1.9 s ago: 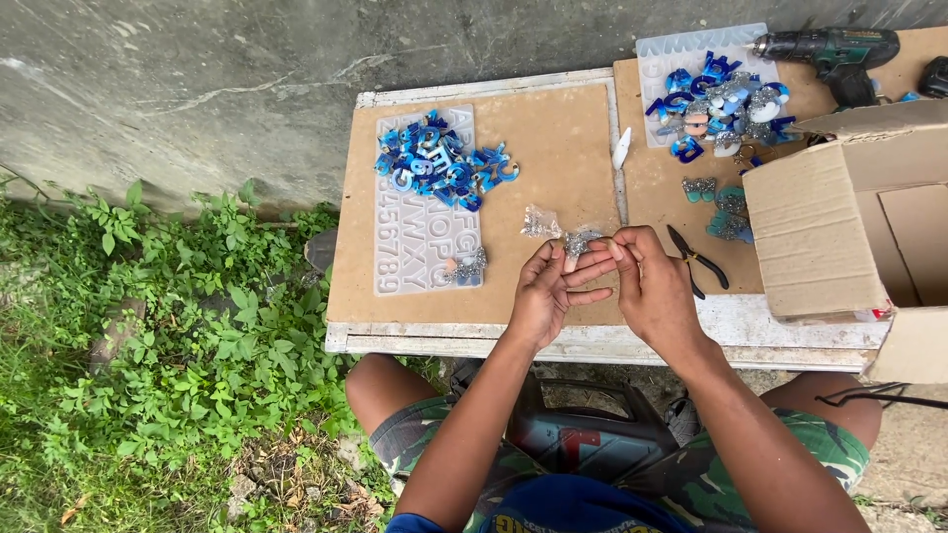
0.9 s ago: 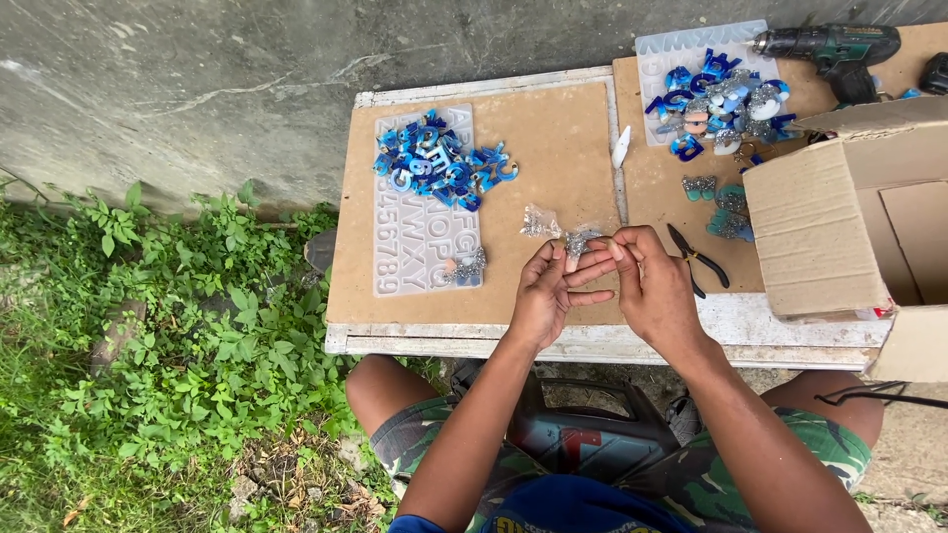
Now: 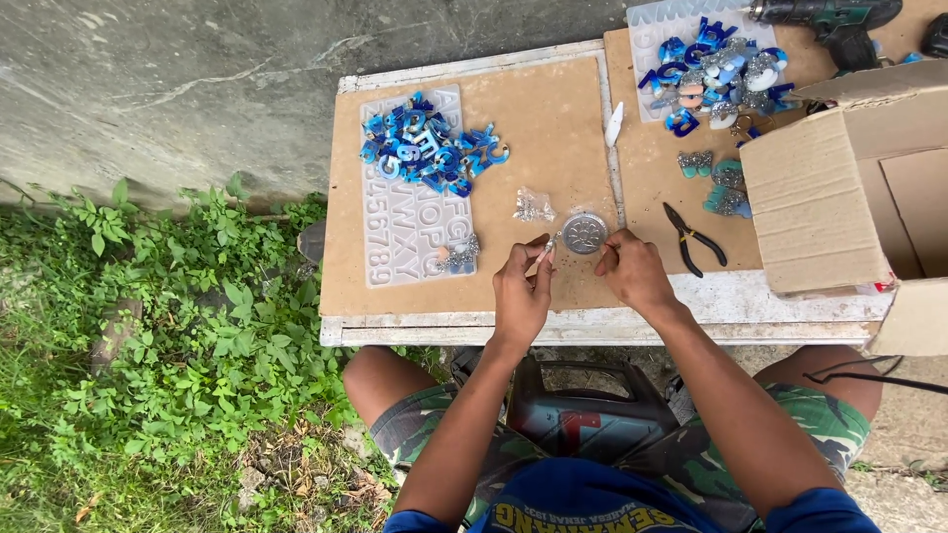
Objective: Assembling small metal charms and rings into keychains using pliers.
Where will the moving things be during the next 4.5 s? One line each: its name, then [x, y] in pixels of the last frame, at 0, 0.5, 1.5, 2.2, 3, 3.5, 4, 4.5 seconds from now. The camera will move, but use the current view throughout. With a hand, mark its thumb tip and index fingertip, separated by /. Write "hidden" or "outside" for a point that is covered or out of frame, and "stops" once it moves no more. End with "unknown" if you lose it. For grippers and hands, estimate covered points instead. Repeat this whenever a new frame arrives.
left hand: [546, 257]/[542, 255] [557, 255]/[552, 255] [568, 250]/[560, 252] [570, 248]/[563, 254] [568, 245]/[561, 252] [568, 247]/[562, 249] [554, 243]/[549, 245] [549, 262]/[545, 263]
right hand: [605, 250]/[603, 252] [609, 249]/[604, 252] [601, 239]/[597, 237] [606, 239]/[599, 236] [606, 239]/[600, 235] [606, 234]/[598, 232] [620, 227]/[613, 233] [610, 254]/[606, 259]

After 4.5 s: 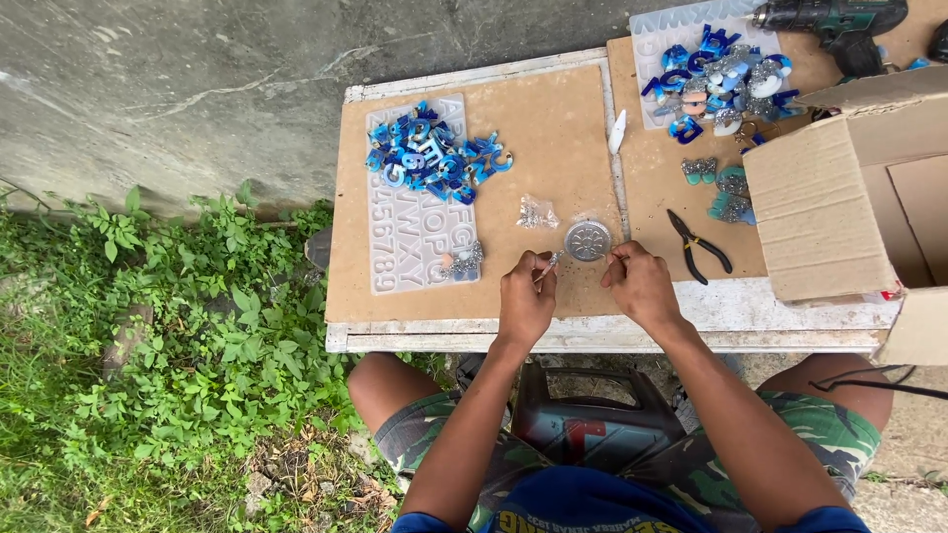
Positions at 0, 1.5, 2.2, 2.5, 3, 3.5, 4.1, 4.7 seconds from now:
pale pink and silver glitter resin letter: [547, 265] [566, 246] [566, 247] [567, 247] [562, 239] [564, 249] [569, 252] [561, 248]
left hand: [552, 269]/[548, 270] [553, 248]/[569, 246] [554, 249]/[570, 249] [555, 249]/[569, 248] [553, 241]/[556, 239] [564, 254]/[564, 253] [575, 255]/[570, 256] [564, 252]/[562, 253]
right hand: [613, 261]/[609, 265] [616, 243]/[611, 240] stops

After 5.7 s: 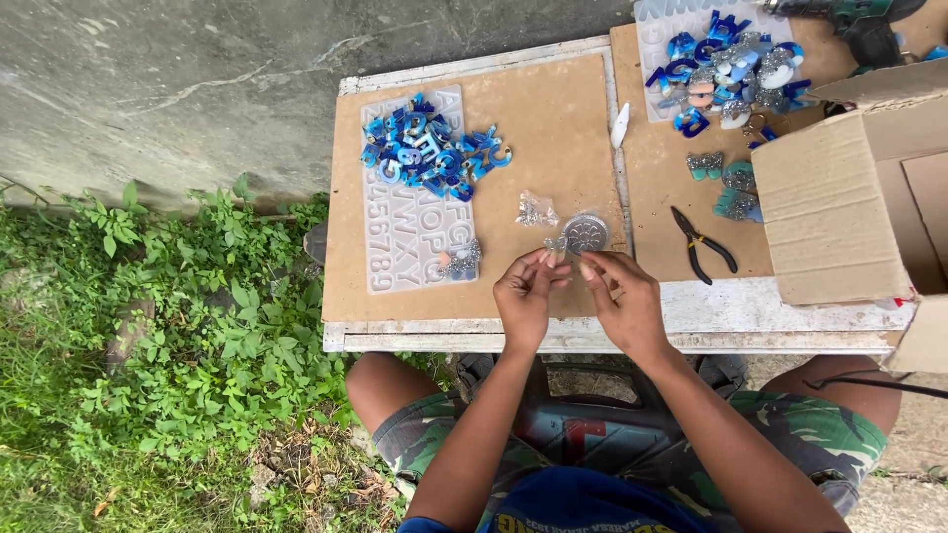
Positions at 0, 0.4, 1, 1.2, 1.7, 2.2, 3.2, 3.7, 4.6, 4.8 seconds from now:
pale pink and silver glitter resin letter: [555, 250] [599, 251] [625, 241] [627, 237] [683, 122] [755, 47] hidden hidden hidden hidden
left hand: [552, 258]/[552, 250] [595, 278]/[590, 250] [600, 293]/[609, 275] [597, 288]/[610, 267] [565, 274]/[542, 234] [566, 274]/[548, 236] [568, 273]/[547, 243] [562, 274]/[539, 243] [475, 269]/[452, 248] [472, 267]/[463, 239]
right hand: [585, 269]/[580, 254] [602, 264]/[592, 247] [642, 243]/[624, 250] [642, 242]/[629, 241] [688, 132]/[699, 119] [772, 62]/[770, 50] [687, 126]/[695, 119] [634, 279]/[645, 261] [640, 276]/[653, 263] [639, 277]/[654, 264]

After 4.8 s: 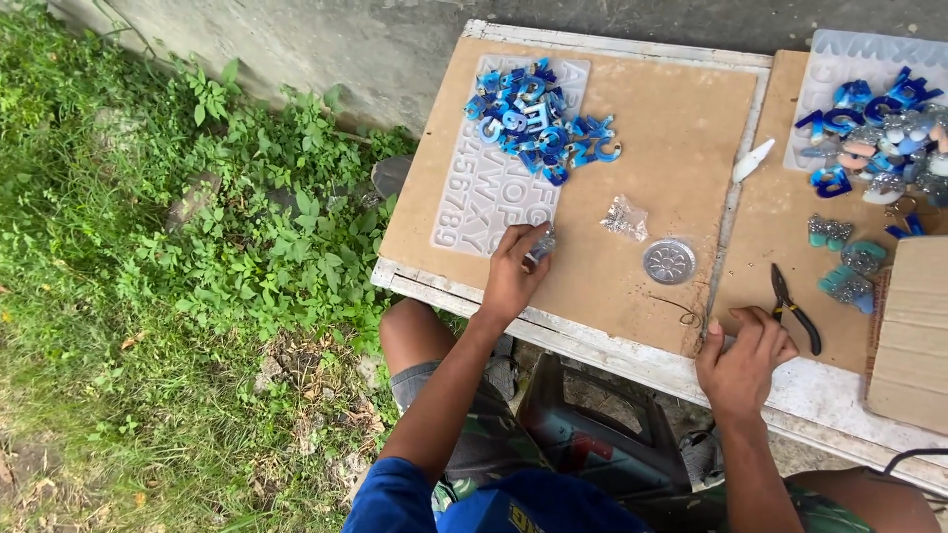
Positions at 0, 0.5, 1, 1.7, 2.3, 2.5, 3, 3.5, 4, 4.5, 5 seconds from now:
blue and silver glitter resin letter: [542, 246] [620, 272] [653, 302] [669, 304] [650, 304] [649, 314] [650, 314] [654, 309] [657, 313] [647, 305] [638, 324]
left hand: [546, 255]/[549, 224] [631, 288]/[632, 257] [633, 316]/[662, 298] [671, 337]/[667, 272] [651, 316]/[663, 282] [642, 318]/[671, 290] [649, 318]/[675, 290] [649, 314]/[663, 292] [656, 318]/[672, 309] [651, 320]/[662, 304] [629, 318]/[642, 303]
right hand: [718, 325]/[736, 317] [720, 328]/[744, 320] [652, 317]/[650, 306] [670, 317]/[681, 303] [652, 333]/[678, 295] [653, 328]/[670, 306] [663, 324]/[674, 310] [668, 325]/[680, 309] [670, 326]/[683, 312] [663, 319]/[674, 310] [652, 327]/[657, 313]

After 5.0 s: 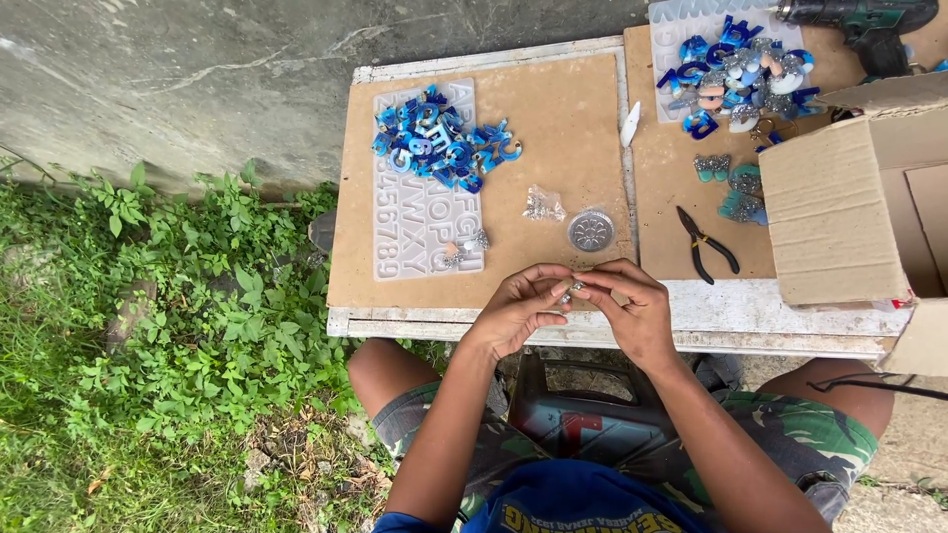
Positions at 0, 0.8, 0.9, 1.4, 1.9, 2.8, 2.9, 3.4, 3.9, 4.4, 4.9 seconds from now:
blue and silver glitter resin letter: [570, 292] [577, 268] [577, 268] [523, 245] [527, 221] stops
left hand: [560, 288]/[569, 272] [568, 274]/[578, 250] [568, 274]/[576, 253] [522, 240]/[527, 242] [523, 216]/[520, 221] stops
right hand: [578, 288]/[577, 274] [581, 288]/[585, 255] [579, 286]/[583, 253] [594, 269]/[596, 258] [554, 210]/[555, 216] [542, 206]/[541, 207] [544, 206]/[543, 206] [546, 206]/[547, 207] [553, 199]/[552, 195] [555, 194]/[557, 189] [564, 174]/[557, 172]

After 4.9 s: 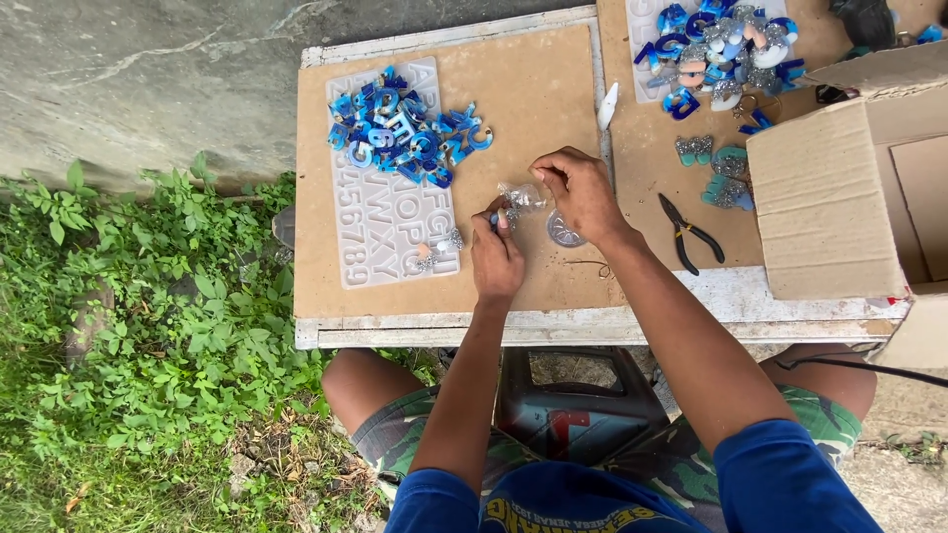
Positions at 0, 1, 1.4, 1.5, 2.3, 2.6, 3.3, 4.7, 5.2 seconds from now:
blue and silver glitter resin letter: [502, 219] [501, 218] [500, 219] [501, 219] [501, 220] [500, 219] [500, 217] [503, 220] [548, 238]
left hand: [501, 217]/[500, 218] [499, 219]/[498, 221] [500, 218]/[499, 219] [499, 218]/[498, 219] [499, 215]/[498, 216] [500, 214]/[498, 215] [501, 213]/[498, 213] [504, 220]/[502, 217] [554, 251]/[546, 241]
right hand: [539, 168]/[531, 167] [567, 195]/[564, 190] [591, 226]/[590, 220] [593, 229]/[593, 222] [570, 234]/[576, 234] stops

